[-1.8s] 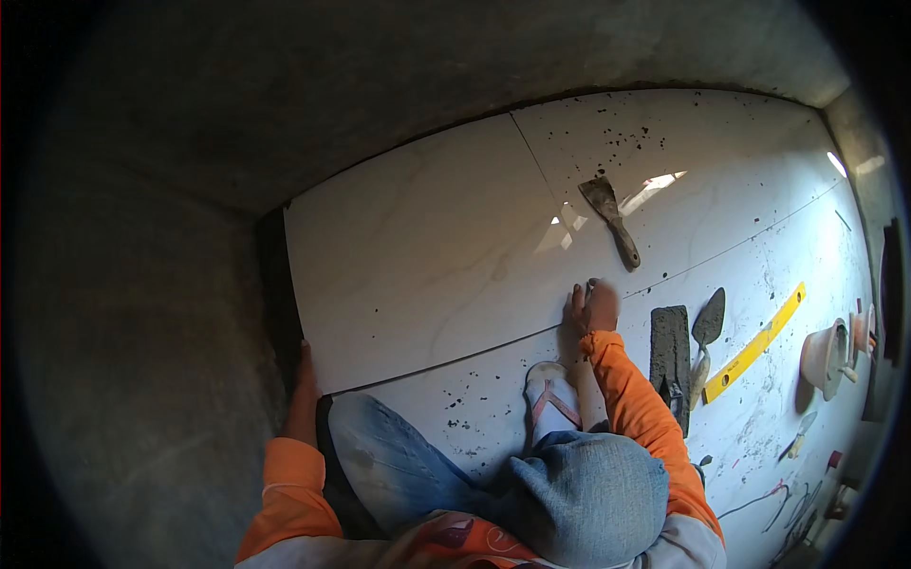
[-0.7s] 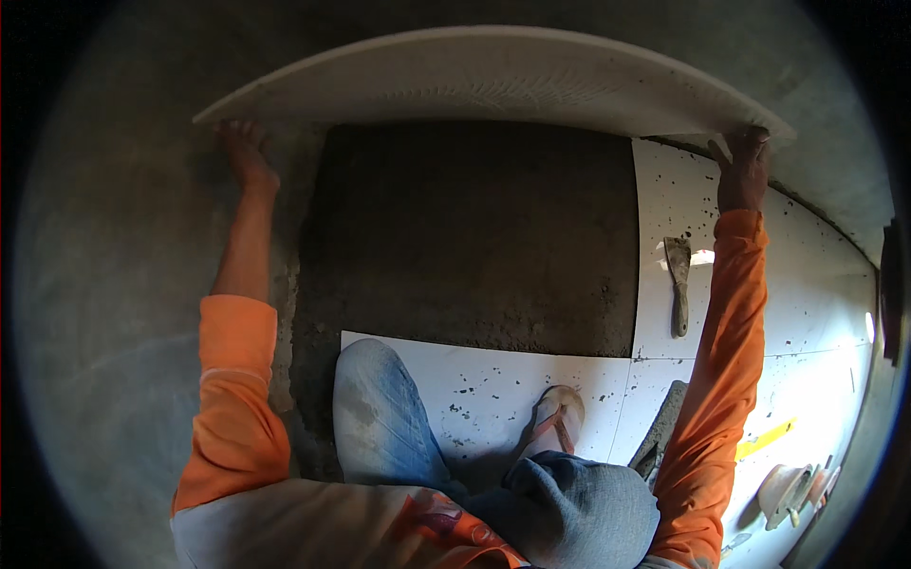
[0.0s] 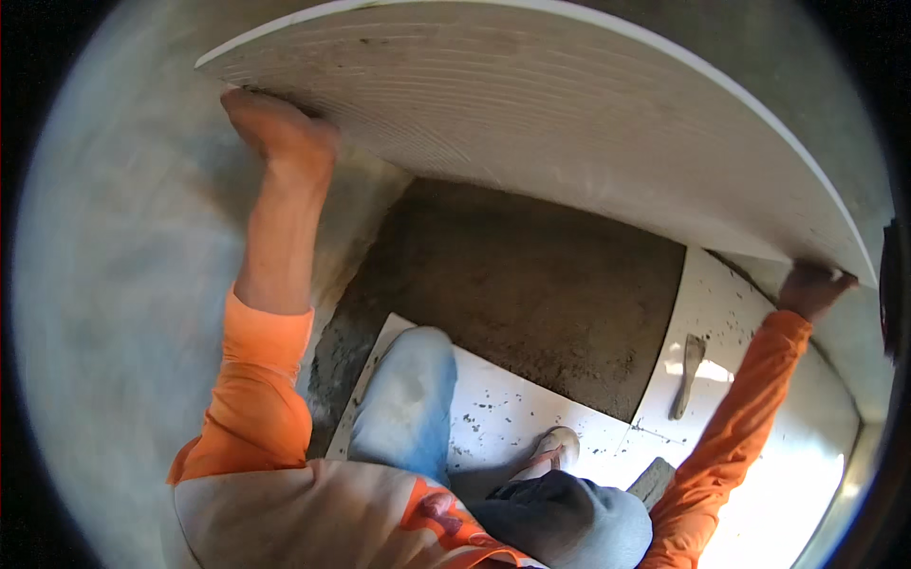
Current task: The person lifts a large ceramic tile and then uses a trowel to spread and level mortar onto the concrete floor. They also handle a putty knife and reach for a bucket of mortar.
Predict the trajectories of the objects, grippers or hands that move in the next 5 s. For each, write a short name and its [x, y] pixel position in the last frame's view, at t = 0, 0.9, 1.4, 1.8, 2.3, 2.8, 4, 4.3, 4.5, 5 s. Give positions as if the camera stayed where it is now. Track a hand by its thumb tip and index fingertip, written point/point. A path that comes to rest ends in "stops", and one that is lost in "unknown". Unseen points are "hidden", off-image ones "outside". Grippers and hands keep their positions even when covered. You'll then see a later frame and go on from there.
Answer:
large white ceramic tile: [555, 121] [206, 418] [215, 415] [223, 405] [242, 398] [235, 363] stops
long rectangular mortar trowel: [651, 484] [651, 484] [651, 484] [651, 484] [651, 484] [651, 484] [634, 505] [666, 467] [635, 346] [444, 214]
left hand: [244, 68]/[277, 38] [153, 558]/[145, 531] [175, 548]/[170, 527] [192, 547]/[195, 537] [198, 522]/[213, 523] [358, 422]/[369, 433] [401, 320]/[397, 297] [414, 335]/[414, 310] [424, 344]/[417, 318] [398, 375]/[411, 350]
right hand: [856, 277]/[838, 239] [293, 176]/[304, 167] [242, 261]/[271, 252] [216, 278]/[259, 271] [252, 272]/[285, 265] [689, 460]/[693, 467] [617, 525]/[621, 535] [654, 499]/[665, 510] [651, 395]/[655, 386] [426, 226]/[448, 242]

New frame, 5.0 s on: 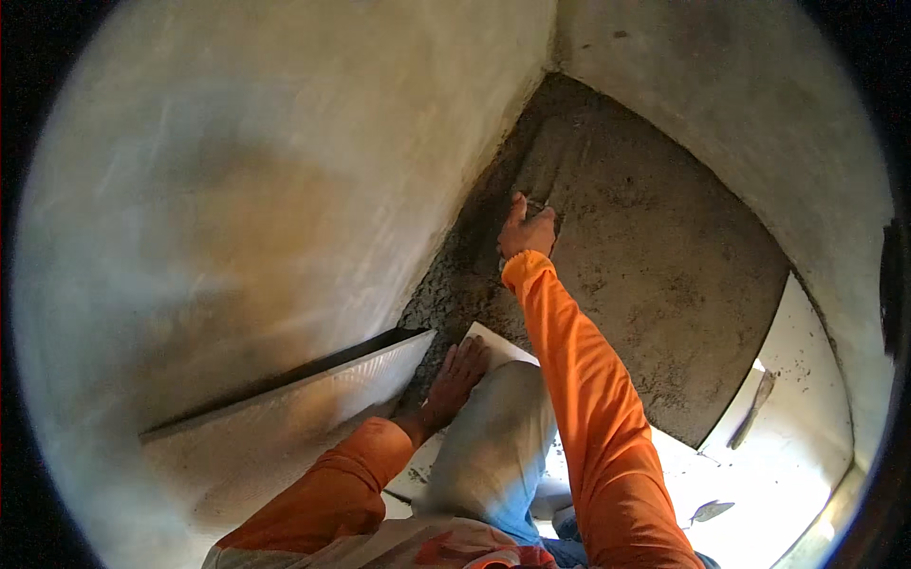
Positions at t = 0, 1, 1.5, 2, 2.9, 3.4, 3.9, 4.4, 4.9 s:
long rectangular mortar trowel: [545, 185] [567, 215] [717, 276] [654, 213] [582, 319] [570, 340] [562, 338] [621, 332] [514, 297]
right hand: [515, 196]/[540, 215] [560, 214]/[560, 224] [694, 261]/[703, 268] [675, 213]/[687, 212] [605, 340]/[624, 327] [596, 366]/[619, 356] [572, 371]/[592, 356] [647, 368]/[662, 353] [526, 322]/[543, 300]

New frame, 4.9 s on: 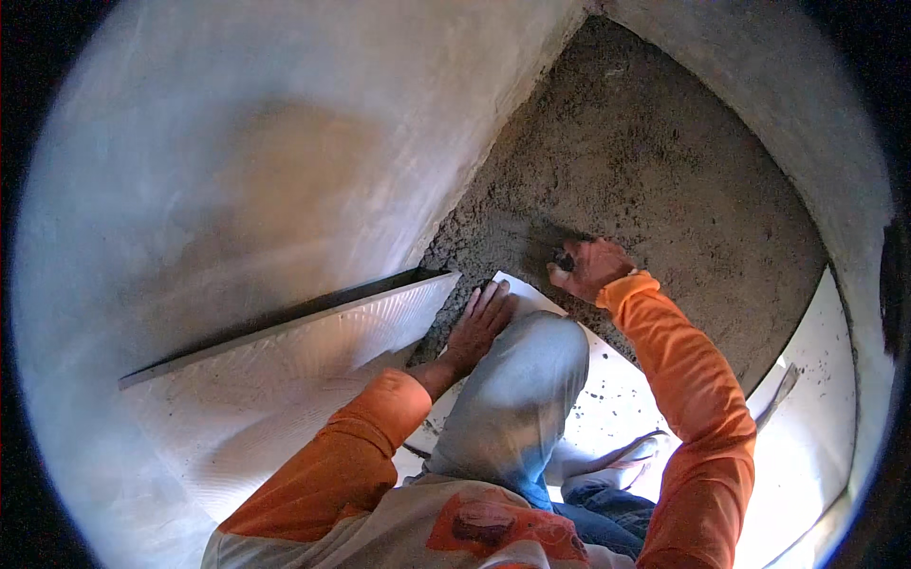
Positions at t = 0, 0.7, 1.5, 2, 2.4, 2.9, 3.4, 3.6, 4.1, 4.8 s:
long rectangular mortar trowel: [541, 245] [680, 341] [628, 318] [675, 346] [655, 348] [696, 368] [804, 424] [771, 440] [693, 351] [679, 358]
left hand: [493, 324]/[508, 298] [490, 311]/[507, 290] [447, 325]/[449, 317] [423, 356]/[424, 356] [471, 279]/[459, 255] [472, 280]/[464, 257] [585, 314]/[541, 296] [623, 354]/[605, 326] [608, 313]/[605, 277] [523, 316]/[502, 284]
right hand: [553, 272]/[572, 251] [692, 377]/[710, 361] [640, 345]/[653, 323] [684, 379]/[698, 358] [660, 373]/[668, 361] [708, 396]/[719, 381] [790, 468]/[794, 459] [751, 473]/[751, 470] [686, 385]/[700, 367] [682, 385]/[696, 369]

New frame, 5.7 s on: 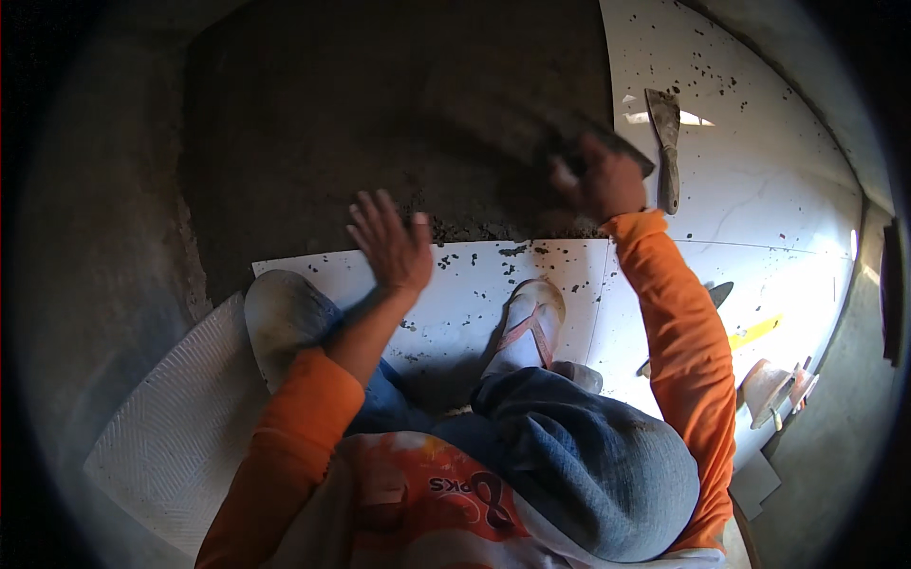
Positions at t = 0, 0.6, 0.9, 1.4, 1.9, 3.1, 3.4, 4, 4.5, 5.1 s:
long rectangular mortar trowel: [548, 135] [473, 207] [492, 207] [510, 62] [491, 177] [501, 200] [519, 204] [506, 201] [513, 56] [484, 136]
left hand: [420, 215]/[376, 191] [299, 255]/[270, 227] [271, 281]/[256, 265] [294, 286]/[274, 260] [451, 206]/[446, 168] [482, 223]/[487, 199] [505, 221]/[505, 199] [493, 225]/[491, 202] [490, 82]/[485, 62] [489, 170]/[472, 157]
right hand: [554, 172]/[579, 154] [492, 234]/[502, 207] [525, 226]/[538, 208] [534, 141]/[549, 143] [461, 303]/[448, 276] [629, 258]/[623, 250] [646, 263]/[640, 253] [638, 254]/[635, 245] [649, 254]/[642, 248] [499, 206]/[517, 146]

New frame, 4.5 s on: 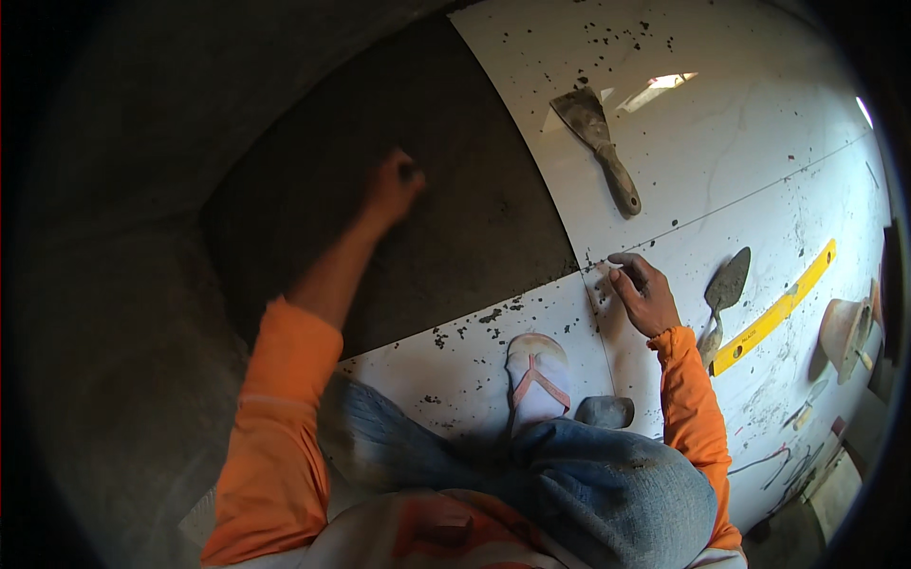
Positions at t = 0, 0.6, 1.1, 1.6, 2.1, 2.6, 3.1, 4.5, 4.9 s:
long rectangular mortar trowel: [427, 142] [416, 234] [470, 181] [381, 219] [389, 238] [359, 262] [310, 229] [253, 250] [236, 263]
left hand: [418, 176]/[408, 159] [431, 261]/[424, 251] [296, 347]/[300, 332] [344, 377]/[315, 371] [347, 379]/[315, 373] [343, 377]/[317, 371] [345, 376]/[324, 366] [354, 373]/[332, 363] [356, 377]/[335, 366]
right hand: [615, 270]/[614, 264] [446, 289]/[442, 232] [477, 191]/[499, 172] [415, 249]/[429, 205] [414, 246]/[429, 207] [380, 274]/[399, 240] [327, 253]/[346, 218] [250, 254]/[275, 238] [234, 253]/[246, 258]

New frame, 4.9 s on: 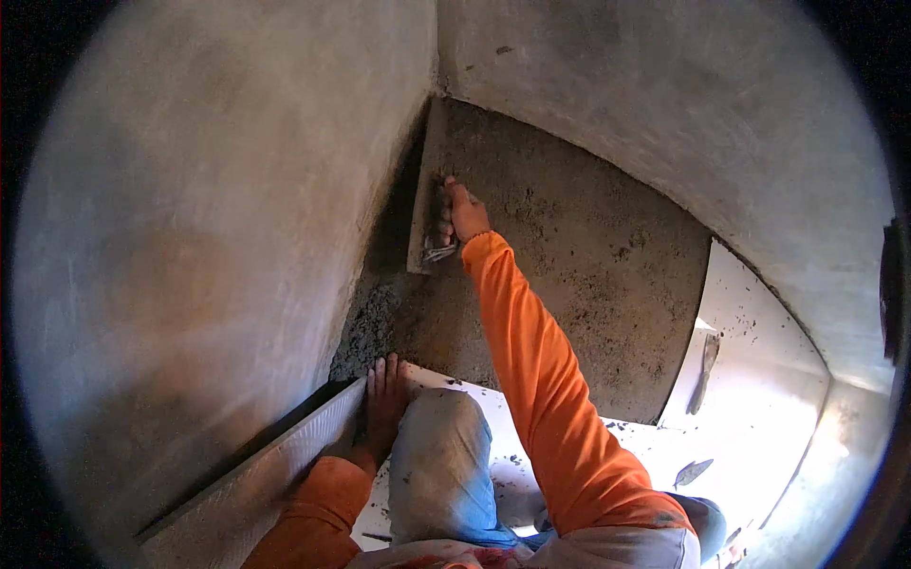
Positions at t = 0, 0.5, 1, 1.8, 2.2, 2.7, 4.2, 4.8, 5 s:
long rectangular mortar trowel: [431, 185] [440, 205] [531, 195] [537, 207] [502, 214] [641, 253] [600, 270] [658, 264] [578, 301]
right hand: [452, 180]/[441, 193] [447, 204]/[460, 216] [524, 202]/[543, 217] [528, 214]/[544, 217] [495, 221]/[509, 216] [637, 252]/[642, 259] [611, 269]/[620, 286] [660, 266]/[664, 284] [582, 314]/[606, 315]

